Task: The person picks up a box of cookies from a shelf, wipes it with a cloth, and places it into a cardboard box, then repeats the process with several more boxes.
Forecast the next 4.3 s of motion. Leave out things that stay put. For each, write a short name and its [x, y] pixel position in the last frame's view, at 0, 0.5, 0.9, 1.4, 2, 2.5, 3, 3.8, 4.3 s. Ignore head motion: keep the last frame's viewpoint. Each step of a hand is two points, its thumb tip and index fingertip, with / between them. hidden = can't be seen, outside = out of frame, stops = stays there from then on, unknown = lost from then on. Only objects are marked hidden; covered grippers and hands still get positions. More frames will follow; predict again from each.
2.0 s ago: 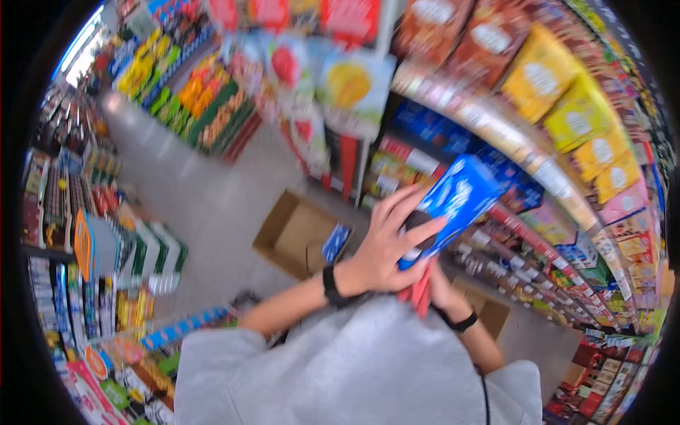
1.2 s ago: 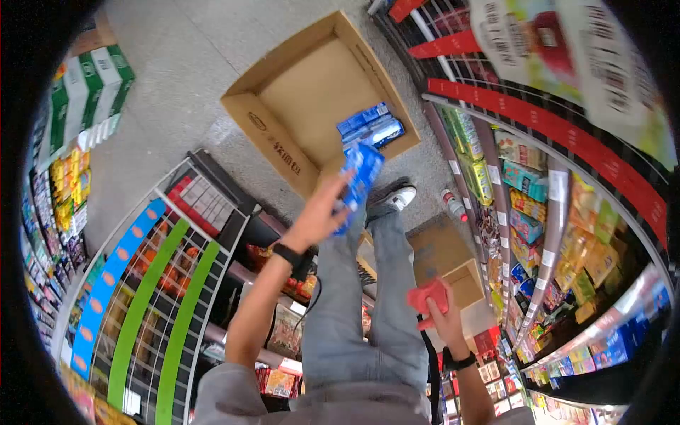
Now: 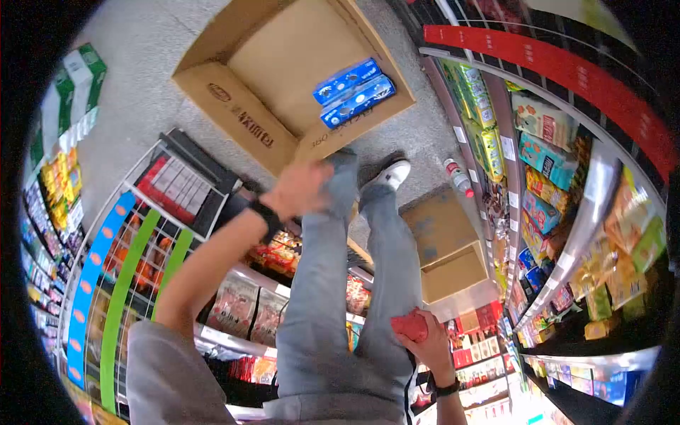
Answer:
red cloth: [409, 325] [429, 347] [484, 330] [455, 337] [461, 360] [471, 351] outside outside outside
left hand: [329, 193]/[325, 175] [370, 381]/[333, 360] [403, 397]/[401, 363] unknown
right hand: [401, 335]/[418, 313] [425, 355]/[436, 335] [476, 337]/[484, 324] [451, 342]/[455, 328] [456, 361]/[459, 355] [464, 357]/[472, 343] outside outside outside

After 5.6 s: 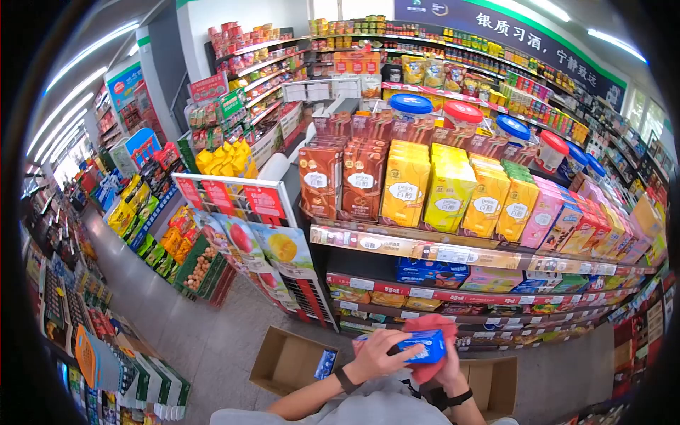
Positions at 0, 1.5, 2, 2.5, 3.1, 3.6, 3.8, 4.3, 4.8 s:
red cloth: [431, 342] [435, 354] [401, 378] [417, 357] [411, 323] [414, 320] [406, 324] [436, 326] [437, 327]
blue cookie box: [419, 347] [420, 333] [426, 344] [412, 329] [421, 335] [420, 334] [428, 339] [413, 353] [415, 349]
left hand: [411, 357]/[421, 348] [421, 348]/[421, 323] [425, 358]/[426, 336] [415, 345]/[409, 319] [420, 351]/[420, 328] [421, 349]/[421, 329] [424, 353]/[427, 334] [419, 354]/[420, 332] [414, 361]/[414, 335]
right hand: [448, 335]/[422, 328] [455, 334]/[435, 326] [409, 342]/[390, 339] [434, 334]/[409, 325] [426, 329]/[401, 322] [435, 325]/[409, 318] [420, 331]/[398, 327] [434, 328]/[433, 310] [441, 322]/[430, 310]

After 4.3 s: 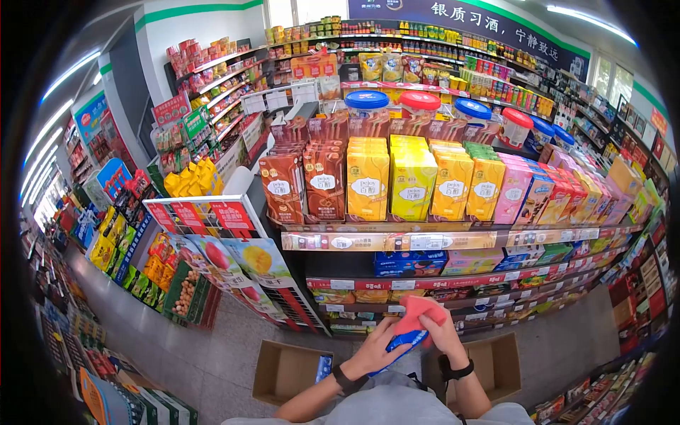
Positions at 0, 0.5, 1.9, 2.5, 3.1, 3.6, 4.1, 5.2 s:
red cloth: [420, 316] [420, 316] [427, 318] [434, 310] [406, 351] [417, 310] [426, 294] [429, 302]
blue cookie box: [402, 345] [403, 341] [399, 323] [403, 320] [391, 329] [396, 314] [406, 323] [403, 312]
left hand: [408, 345]/[405, 323] [403, 353]/[399, 327] [395, 340]/[394, 320] [398, 336]/[397, 312] [386, 339]/[376, 318] [397, 339]/[393, 311] [403, 349]/[410, 328] [394, 331]/[392, 306]
right hand: [418, 317]/[414, 300] [423, 310]/[411, 300] [440, 310]/[411, 297] [447, 311]/[422, 300] [400, 325]/[383, 330] [416, 310]/[392, 305] [439, 298]/[410, 294] [438, 300]/[415, 291]

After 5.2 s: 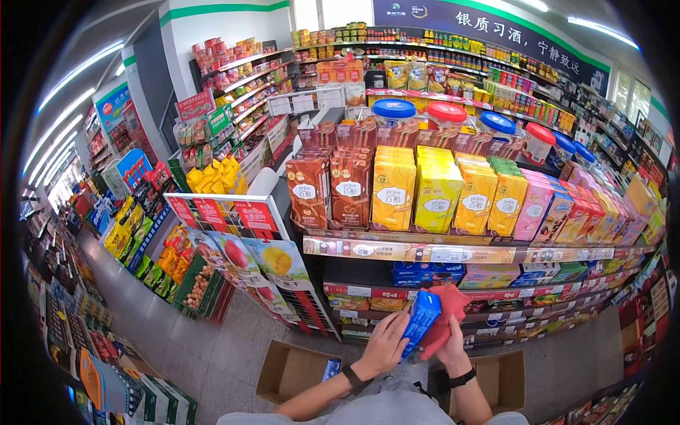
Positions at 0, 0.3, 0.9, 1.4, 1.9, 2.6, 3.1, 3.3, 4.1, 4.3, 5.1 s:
red cloth: [445, 314] [416, 346] [416, 353] [425, 329] [367, 367] [410, 387] [411, 393] [402, 384] [449, 396] [449, 395] [442, 383]
blue cookie box: [419, 323] [402, 312] [404, 315] [401, 337] [337, 361] [324, 368] [326, 373] stops
blue cookie box: hidden hidden hidden hidden hidden hidden hidden hidden [370, 256] [371, 258] [366, 278]
left hand: [408, 341]/[408, 316] [408, 335]/[398, 302] [404, 341]/[398, 309] [393, 359]/[403, 335] [342, 381]/[332, 361] [324, 373]/[319, 369] [318, 380]/[314, 378] [317, 380]/[317, 374] [359, 267]/[360, 246] [356, 267]/[359, 245] [347, 275]/[355, 262]
right hand: [454, 312]/[432, 303] [421, 335]/[404, 331] [420, 339]/[402, 338] [434, 318]/[409, 310] [358, 361]/[362, 369] [406, 389]/[412, 390] [412, 395]/[416, 399] [403, 386]/[407, 387] [448, 398]/[445, 397] [448, 398]/[446, 395] [445, 387]/[446, 380]

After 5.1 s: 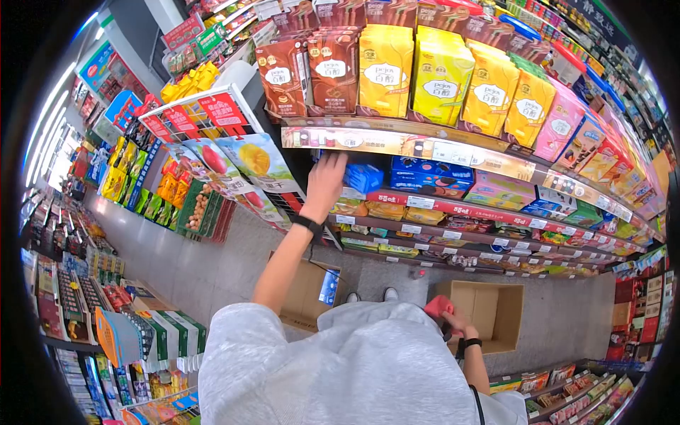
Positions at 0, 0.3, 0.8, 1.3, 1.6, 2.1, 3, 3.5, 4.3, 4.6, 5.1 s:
red cloth: [439, 308] [426, 252] [355, 226] [325, 212] [310, 262] [294, 250] [309, 242] [303, 249] [321, 184] [299, 239] [302, 253]
blue cookie box: [356, 176] [380, 247] [330, 248] [302, 242] [268, 229] [266, 228] [265, 212] [268, 229] [311, 240] [267, 212] [260, 226]
left hand: [334, 173]/[344, 158] [363, 250]/[361, 217] [343, 277]/[310, 259] [319, 272]/[283, 248] [270, 251]/[255, 228] [272, 248]/[258, 225] [278, 240]/[243, 216] [286, 246]/[253, 224] [319, 263]/[285, 228] [274, 248]/[253, 218] [279, 242]/[245, 222]
right hand: [441, 314]/[444, 306] [429, 262]/[422, 253] [368, 235]/[334, 231] [328, 228]/[307, 222] [310, 274]/[300, 258] [294, 269]/[289, 228] [297, 251]/[298, 218] [294, 274]/[294, 230] [313, 213]/[302, 200] [291, 259]/[299, 211] [303, 274]/[292, 238]

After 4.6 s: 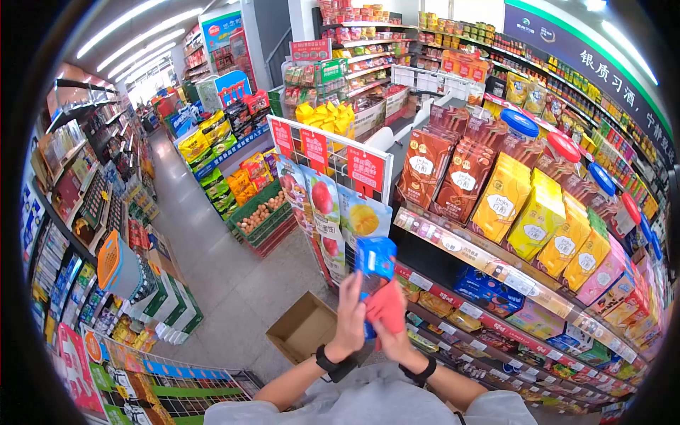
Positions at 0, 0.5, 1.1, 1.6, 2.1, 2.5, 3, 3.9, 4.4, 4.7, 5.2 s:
red cloth: [387, 308] [382, 319] [384, 318] [393, 310] [399, 309] [423, 280] [415, 304] [381, 314] [376, 365] [362, 371] [376, 378]
blue cookie box: [374, 276] [361, 284] [359, 287] [368, 295] [372, 289] [391, 305] [390, 297] [356, 272] [301, 315] [318, 342] [336, 338]
left hand: [366, 307]/[358, 275] [371, 303]/[347, 274] [350, 305]/[342, 278] [374, 310]/[349, 279] [378, 314]/[354, 286] [394, 329]/[381, 301] [386, 327]/[387, 303] [358, 290]/[343, 258] [305, 328]/[291, 316] [320, 354]/[311, 344] [341, 340]/[339, 334]
right hand: [375, 321]/[393, 285] [376, 336]/[378, 303] [377, 329]/[376, 307] [386, 319]/[383, 300] [391, 318]/[385, 299] [418, 291]/[404, 283] [404, 309]/[394, 300] [371, 321]/[366, 307] [386, 366]/[378, 355] [372, 376]/[364, 362] [377, 378]/[381, 373]

